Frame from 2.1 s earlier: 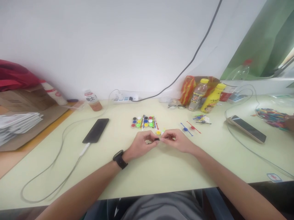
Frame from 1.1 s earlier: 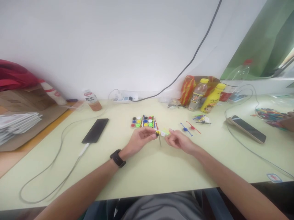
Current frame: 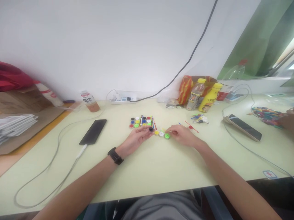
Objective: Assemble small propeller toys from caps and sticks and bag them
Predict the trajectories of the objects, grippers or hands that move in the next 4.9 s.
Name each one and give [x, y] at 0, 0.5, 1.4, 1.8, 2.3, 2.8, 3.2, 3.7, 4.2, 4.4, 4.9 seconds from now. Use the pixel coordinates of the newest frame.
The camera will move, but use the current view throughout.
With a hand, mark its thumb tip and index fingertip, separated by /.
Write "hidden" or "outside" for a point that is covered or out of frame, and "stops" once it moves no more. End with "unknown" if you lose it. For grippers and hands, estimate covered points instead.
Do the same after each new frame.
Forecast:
black propeller toy: [151, 129] [151, 129] [151, 130] [155, 133] [159, 136] [183, 119] [184, 122] stops
white cap: [161, 134] [161, 134] [161, 134] [161, 134] [161, 134] [161, 134] [161, 134] [158, 139] [154, 137] stops
white stick: hidden hidden [167, 123] [167, 123] [167, 123] [167, 123] [167, 123] [167, 127] [166, 127] [165, 126] [159, 132]
left hand: [150, 130]/[153, 127] [149, 130]/[152, 128] [150, 130]/[152, 128] [154, 135]/[155, 131] [156, 141]/[156, 135] [162, 152]/[168, 140] [163, 154]/[169, 139] [159, 145]/[166, 137] [157, 140]/[160, 134] [158, 141]/[157, 136] [157, 139]/[157, 136]
right hand: [172, 135]/[167, 136] [172, 132]/[170, 134] [170, 129]/[169, 130] [165, 130]/[164, 130] [159, 136]/[161, 139] [183, 120]/[185, 122] [184, 118]/[185, 121] [169, 130]/[166, 129] [167, 131]/[163, 128] [168, 128]/[162, 127] [165, 130]/[159, 132]

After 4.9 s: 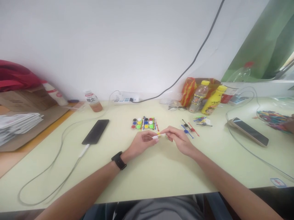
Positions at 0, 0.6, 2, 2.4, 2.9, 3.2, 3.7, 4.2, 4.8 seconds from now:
white stick: [161, 134] [164, 132] [159, 136] [160, 136] [163, 138] [162, 142] [161, 140] [157, 135] [155, 136]
right hand: [167, 133]/[161, 134] [165, 132]/[163, 132] [162, 138]/[162, 141] [161, 138]/[161, 140] [160, 140]/[165, 144] [159, 143]/[163, 145] [160, 141]/[162, 144] [163, 135]/[162, 139] [162, 137]/[161, 137]

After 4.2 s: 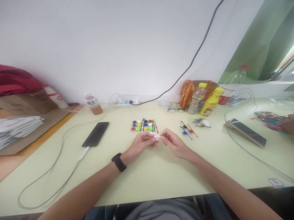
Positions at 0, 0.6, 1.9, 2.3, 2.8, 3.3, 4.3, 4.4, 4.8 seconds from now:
white stick: [157, 137] [154, 138] [158, 141] [157, 140] [157, 138] [158, 143] [159, 142] stops
right hand: [163, 137]/[162, 140] [161, 139]/[160, 138] [164, 136]/[162, 133] [166, 134]/[162, 128] [167, 132]/[172, 142] [159, 142]/[162, 144] [167, 134]/[165, 139] [169, 132]/[175, 146] [161, 140]/[164, 138]

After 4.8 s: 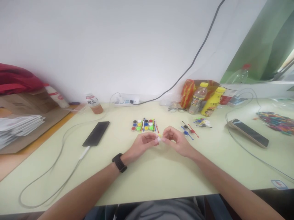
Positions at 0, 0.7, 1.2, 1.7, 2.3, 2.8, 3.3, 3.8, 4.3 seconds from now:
white cap: [159, 139] [158, 138] [160, 139] [160, 140] [178, 124] stops
white stick: [160, 140] [159, 140] [161, 143] [162, 143] [174, 122] stops
yellow cap: [159, 135] [159, 135] [159, 135] [159, 135] [159, 135] [159, 135] [160, 136] [158, 139] [158, 142]
left hand: [159, 142]/[160, 139] [158, 140]/[159, 137] [158, 142]/[160, 139] [160, 144]/[159, 140] [159, 147]/[162, 137] [159, 148]/[162, 138] [159, 148]/[162, 138] [159, 146]/[161, 138] [159, 145]/[160, 142]
right hand: [162, 140]/[164, 138] [168, 135]/[173, 148] [161, 143]/[162, 140] [160, 140]/[160, 136] [177, 125]/[177, 126] [177, 123]/[175, 124] [178, 124]/[177, 124] [179, 122]/[177, 120] [172, 137]/[170, 138]

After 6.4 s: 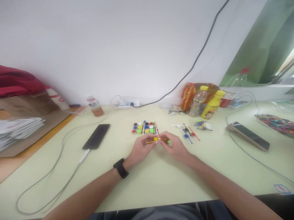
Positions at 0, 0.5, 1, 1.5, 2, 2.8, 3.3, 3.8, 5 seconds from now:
yellow stick: [153, 141] [154, 139] [159, 145] [159, 143] [157, 139] [158, 140] [157, 144] [159, 141] [157, 139]
right hand: [160, 141]/[159, 141] [162, 141]/[162, 143] [164, 135]/[162, 131] [166, 135]/[166, 145] [169, 130]/[171, 140] [163, 139]/[162, 137] [161, 141]/[160, 136] [165, 136]/[172, 146] [166, 131]/[172, 148]

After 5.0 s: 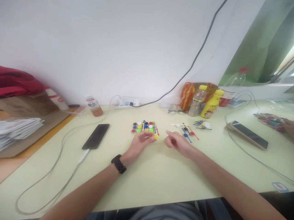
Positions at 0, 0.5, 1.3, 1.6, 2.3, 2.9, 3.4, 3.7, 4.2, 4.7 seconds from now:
yellow cap: [156, 137] [158, 139] [172, 131] [174, 130] [176, 129] stops
yellow stick: [156, 138] [158, 141] [168, 132] [174, 126] [173, 127] [175, 128] stops
green cap: [168, 140] [168, 140] [168, 140] [168, 140] [167, 144] [162, 148] [159, 147] [156, 143] stops
green stick: hidden hidden hidden hidden hidden hidden [172, 135] [165, 133] [163, 140] [163, 142]
left hand: [155, 138]/[154, 136] [157, 141]/[156, 138] [158, 141]/[160, 136] [165, 157]/[169, 142] [165, 158]/[169, 145] [163, 151]/[164, 148] [162, 151]/[161, 147] [160, 147]/[159, 138] [161, 147]/[158, 143] [161, 146]/[157, 145]
right hand: [166, 131]/[171, 147] [159, 141]/[161, 138] [170, 130]/[169, 132] [177, 129]/[176, 131] [179, 130]/[179, 132] [175, 132]/[176, 133] [173, 136]/[173, 138] [169, 133]/[166, 134] [160, 143]/[160, 143] [159, 143]/[160, 144]

